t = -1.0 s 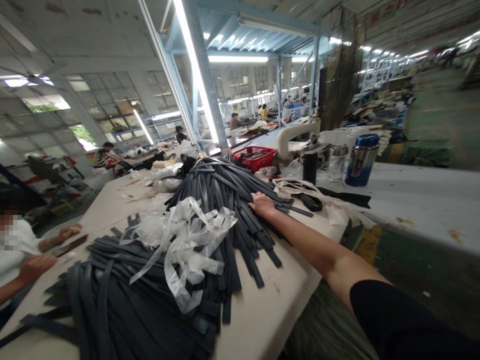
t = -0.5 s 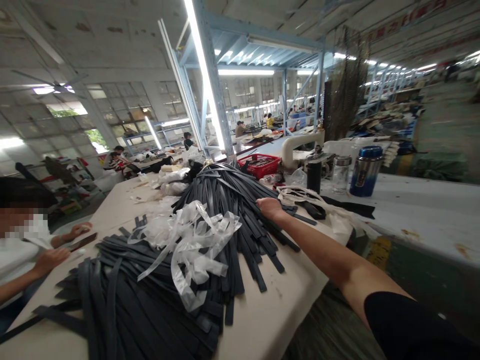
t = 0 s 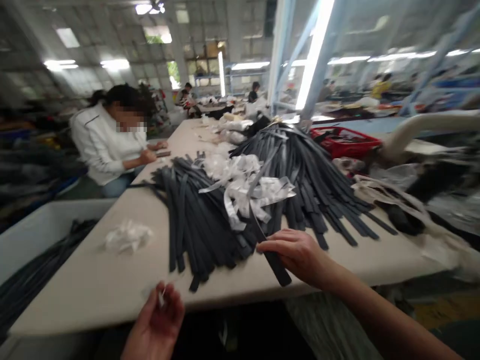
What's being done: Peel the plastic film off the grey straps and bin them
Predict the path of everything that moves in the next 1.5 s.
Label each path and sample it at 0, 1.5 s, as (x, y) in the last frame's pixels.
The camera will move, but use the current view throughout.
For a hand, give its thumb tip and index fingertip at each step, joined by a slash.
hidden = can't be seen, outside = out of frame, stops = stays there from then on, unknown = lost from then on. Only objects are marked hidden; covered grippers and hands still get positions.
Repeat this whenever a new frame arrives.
long grey strap: (252, 205) (235, 236)
right hand: (276, 247)/(257, 248) (173, 304)/(154, 292)

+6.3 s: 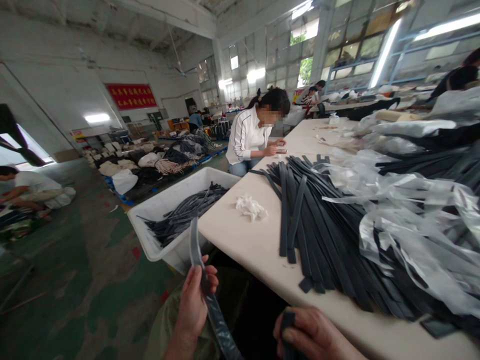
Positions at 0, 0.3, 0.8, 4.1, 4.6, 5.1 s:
long grey strap: (227, 346) outside (278, 276) hidden hidden hidden
clear plastic film sleeve: (211, 305) (265, 282) (276, 278) hidden hidden hidden
left hand: (199, 265)/(204, 260) (257, 303)/(266, 309) (272, 294)/(282, 301) unknown

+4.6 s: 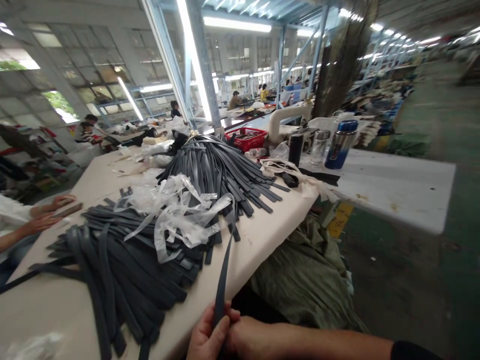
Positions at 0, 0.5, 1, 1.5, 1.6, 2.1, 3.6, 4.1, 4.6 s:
long grey strap: (227, 258) (252, 293) (224, 303) (219, 305) (220, 304) (223, 295) (198, 331) (194, 329) (194, 331)
clear plastic film sleeve: hidden hidden (163, 237) (163, 236) (163, 235) (158, 262) (143, 261) (148, 257) (126, 272)
left hand: (223, 313)/(227, 305) outside/(185, 353) (167, 257)/(163, 259) (172, 249)/(165, 255) (172, 247)/(168, 253) (165, 291)/(168, 295) (141, 298)/(144, 297) (163, 299)/(165, 301) (164, 320)/(170, 316)
right hand: outside outside (232, 316)/(232, 350) (224, 313)/(223, 343) (224, 313)/(223, 344) (180, 272)/(171, 287) (204, 345)/(223, 357) (195, 341)/outside (198, 337)/(205, 359)

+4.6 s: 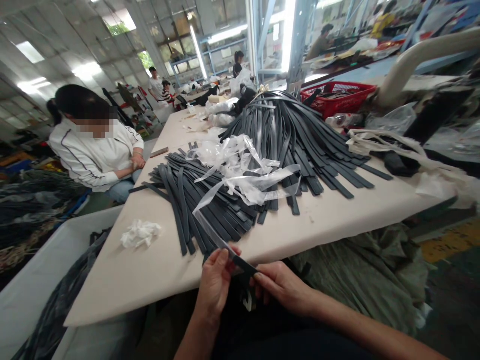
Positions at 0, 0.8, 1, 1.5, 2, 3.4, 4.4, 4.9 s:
long grey strap: (247, 268) (249, 282) (246, 274) (222, 294) outside (203, 316) (202, 320) (179, 327)
clear plastic film sleeve: (203, 205) (202, 209) (205, 217) (186, 250) hidden (185, 315) (173, 317) (162, 330)
left hand: (228, 249)/(230, 249) (237, 271)/(241, 266) (248, 277)/(252, 270) (212, 295)/(214, 290) outside (200, 314)/(199, 313) (185, 313)/(188, 311) (169, 316)/(176, 313)
right hand: (251, 274)/(252, 290) (255, 291)/(264, 309) (250, 286)/(257, 302) (234, 301)/(238, 309) (188, 330)/(193, 341) (209, 316)/(219, 321) (193, 319)/(181, 333) (179, 336)/(191, 333)

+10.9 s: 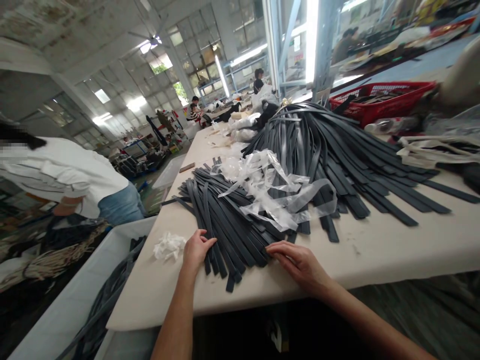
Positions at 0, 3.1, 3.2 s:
long grey strap: hidden (335, 214) (317, 232)
clear plastic film sleeve: hidden (273, 166) (250, 180)
right hand: (276, 255)/(268, 255) (273, 146)/(269, 156) (250, 156)/(250, 164)

